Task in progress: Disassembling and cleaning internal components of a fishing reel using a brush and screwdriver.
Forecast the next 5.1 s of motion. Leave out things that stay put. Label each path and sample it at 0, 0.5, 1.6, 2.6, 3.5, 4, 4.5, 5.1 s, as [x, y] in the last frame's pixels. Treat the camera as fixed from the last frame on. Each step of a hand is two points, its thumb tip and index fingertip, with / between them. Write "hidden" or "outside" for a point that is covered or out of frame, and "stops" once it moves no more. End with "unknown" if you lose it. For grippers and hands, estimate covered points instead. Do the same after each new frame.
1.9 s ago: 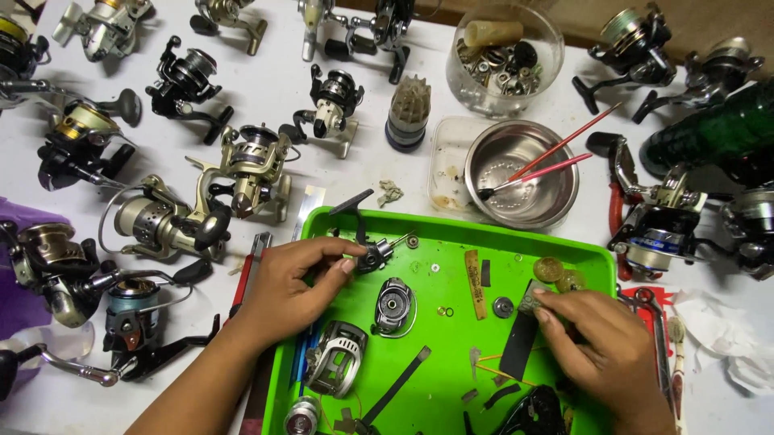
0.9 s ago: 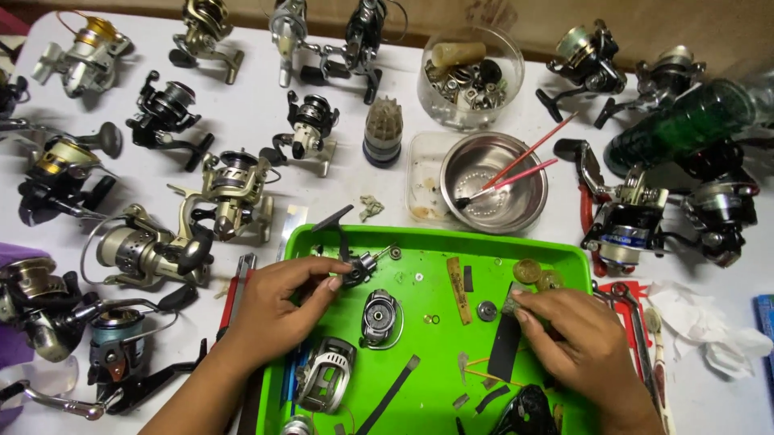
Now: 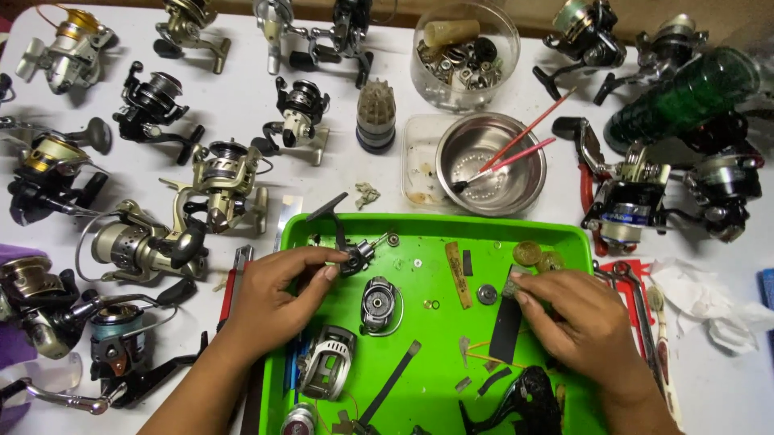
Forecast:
dark grey reel rotor with wire bail: [380, 304] [380, 304] [380, 304] [380, 304] [411, 321] [419, 321] [414, 320] [414, 315]
left hand: [332, 272]/[344, 261] [328, 265]/[342, 253] [322, 259]/[332, 242] [302, 257]/[308, 234] [329, 296]/[344, 285] [353, 310]/[367, 302] [355, 311]/[367, 303] [359, 327]/[366, 298]
right hand: [519, 296]/[518, 281] [517, 295]/[517, 282] [514, 271]/[506, 265] [481, 293]/[473, 266] [394, 356]/[393, 286] [400, 362]/[410, 282] [396, 360]/[409, 280] [399, 351]/[417, 273]

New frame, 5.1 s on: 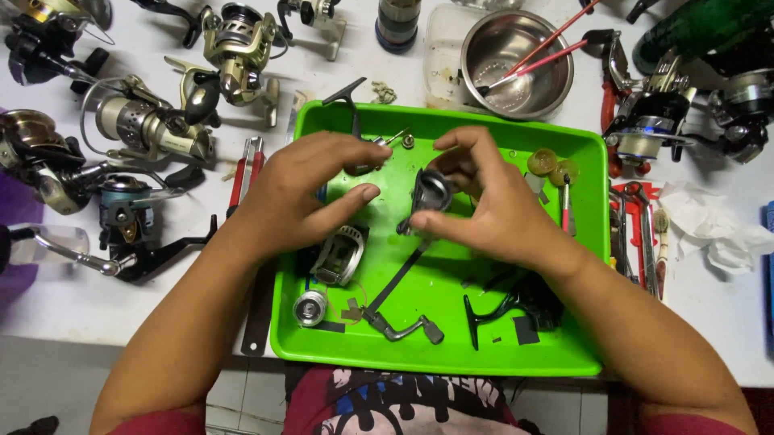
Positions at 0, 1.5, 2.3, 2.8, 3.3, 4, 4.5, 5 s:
dark grey reel rotor with wire bail: [429, 197] [437, 113] [434, 146] [442, 155] [458, 126] [453, 146] [454, 153] [456, 164]
thin yellow wooden stick: hidden [511, 263] [562, 235] [648, 88] [681, 98] [591, 142] [573, 168] [586, 177]
left hand: [377, 191]/[388, 159] [450, 154]/[440, 63] [439, 195]/[449, 102] [441, 204]/[459, 112] [457, 174]/[473, 70] [449, 190]/[473, 97] [448, 195]/[476, 102] [446, 204]/[481, 116]
right hand: [415, 224]/[437, 152] [524, 270]/[529, 275] [561, 236]/[561, 178] [650, 98]/[643, 94] [580, 117]/[619, 88] [526, 160]/[543, 144] [513, 174]/[519, 168] [520, 178]/[529, 172]

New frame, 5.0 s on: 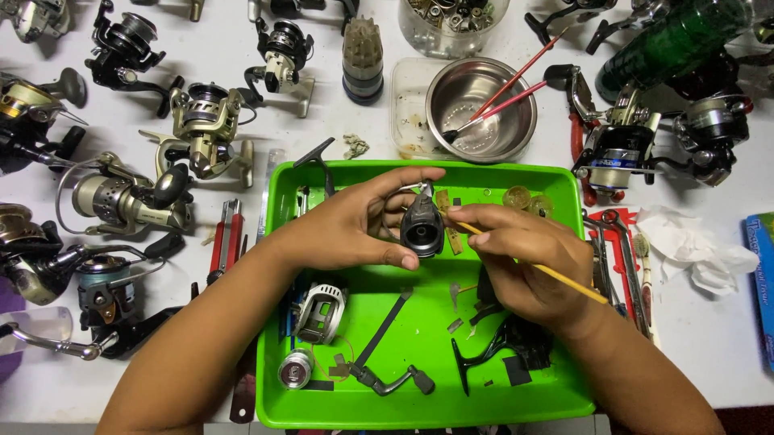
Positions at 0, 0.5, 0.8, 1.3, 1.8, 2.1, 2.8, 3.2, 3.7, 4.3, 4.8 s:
thin yellow wooden stick: [528, 260] [518, 257] [542, 225] [499, 255] [492, 256] [498, 246] [498, 243] [532, 227] [523, 245] [525, 238] [530, 217]
left hand: [413, 267]/[442, 175] [411, 263]/[438, 174] [417, 266]/[441, 179] [419, 269]/[441, 183] [420, 271]/[441, 185] [420, 272]/[441, 184] [423, 268]/[439, 176] [416, 268]/[442, 180] [412, 268]/[441, 182] [411, 268]/[441, 187] [418, 259]/[440, 200]
right hand: [478, 245]/[484, 241] [470, 246]/[475, 241] [491, 232]/[504, 224] [456, 247]/[457, 242] [452, 251]/[451, 247] [454, 245]/[458, 239] [452, 243]/[455, 237] [484, 227]/[496, 219] [469, 238]/[482, 232] [473, 236]/[484, 229] [480, 221]/[493, 213]

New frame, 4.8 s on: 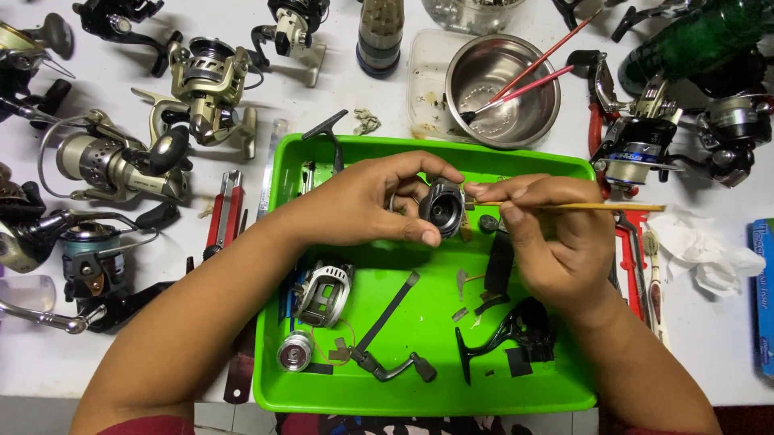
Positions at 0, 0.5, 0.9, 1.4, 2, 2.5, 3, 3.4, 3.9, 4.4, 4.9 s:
thin yellow wooden stick: [566, 205] [537, 219] [518, 231] [518, 234] [521, 239] [519, 239] [520, 240] [526, 238] [525, 236] [519, 239] [512, 252]
right hand: [509, 207]/[526, 200] [488, 220]/[495, 210] [471, 226]/[479, 219] [469, 226]/[478, 223] [470, 226]/[480, 223] [471, 227]/[477, 224] [471, 227]/[478, 223] [478, 224]/[484, 223] [474, 223]/[484, 220] [469, 229]/[478, 226] [468, 235]/[473, 232]

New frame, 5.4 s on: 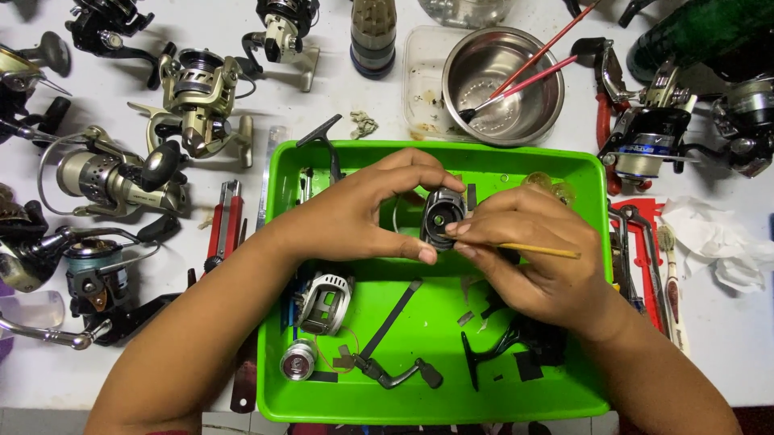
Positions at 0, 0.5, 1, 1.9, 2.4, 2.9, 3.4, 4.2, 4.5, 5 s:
dark grey reel rotor with wire bail: [441, 219] [442, 223] [421, 238] [423, 246] stops
thin yellow wooden stick: [510, 245] [526, 244] [529, 241] [494, 256] [501, 253] [498, 254] [499, 250] [503, 253] [499, 259] [498, 265]
left hand: [431, 261]/[463, 187] [429, 238]/[467, 187] [423, 273]/[460, 227] [438, 290]/[461, 240] [441, 287]/[464, 237] [440, 278]/[463, 231] [437, 267]/[459, 229] stops
right hand: [457, 243]/[464, 234] [466, 244]/[468, 229] [468, 242]/[470, 225] [448, 251]/[457, 244] [457, 246]/[466, 244] [457, 246]/[462, 250] [457, 246]/[465, 244] [457, 247]/[465, 245] [447, 253]/[458, 249] [446, 260]/[455, 254]

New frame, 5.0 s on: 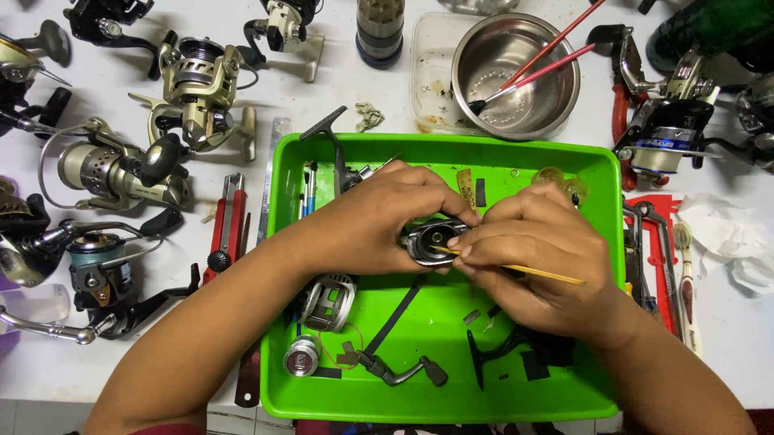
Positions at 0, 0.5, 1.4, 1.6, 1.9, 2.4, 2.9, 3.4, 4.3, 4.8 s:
dark grey reel rotor with wire bail: [434, 240] [433, 241] [432, 242] [434, 244] [434, 244] [432, 228] [431, 227] [429, 221] [433, 229] [437, 235]
thin yellow wooden stick: [509, 266] [500, 270] [501, 270] [499, 271] [507, 265] [551, 230] [525, 236] [568, 221] [587, 217] [570, 224]
left hand: [446, 267]/[470, 224] [448, 266]/[471, 224] [445, 268]/[469, 225] [450, 269]/[470, 227] [448, 263]/[470, 227] [446, 261]/[458, 202] [450, 256]/[453, 201] [450, 268]/[460, 199] [447, 273]/[461, 203] [449, 276]/[444, 205]
right hand: [455, 260]/[465, 253] [455, 264]/[459, 259] [458, 263]/[459, 261] [457, 266]/[459, 263] [460, 259]/[465, 258] [490, 233]/[499, 226] [469, 238]/[477, 233] [504, 220]/[522, 219] [530, 217]/[539, 203] [504, 222]/[523, 213]

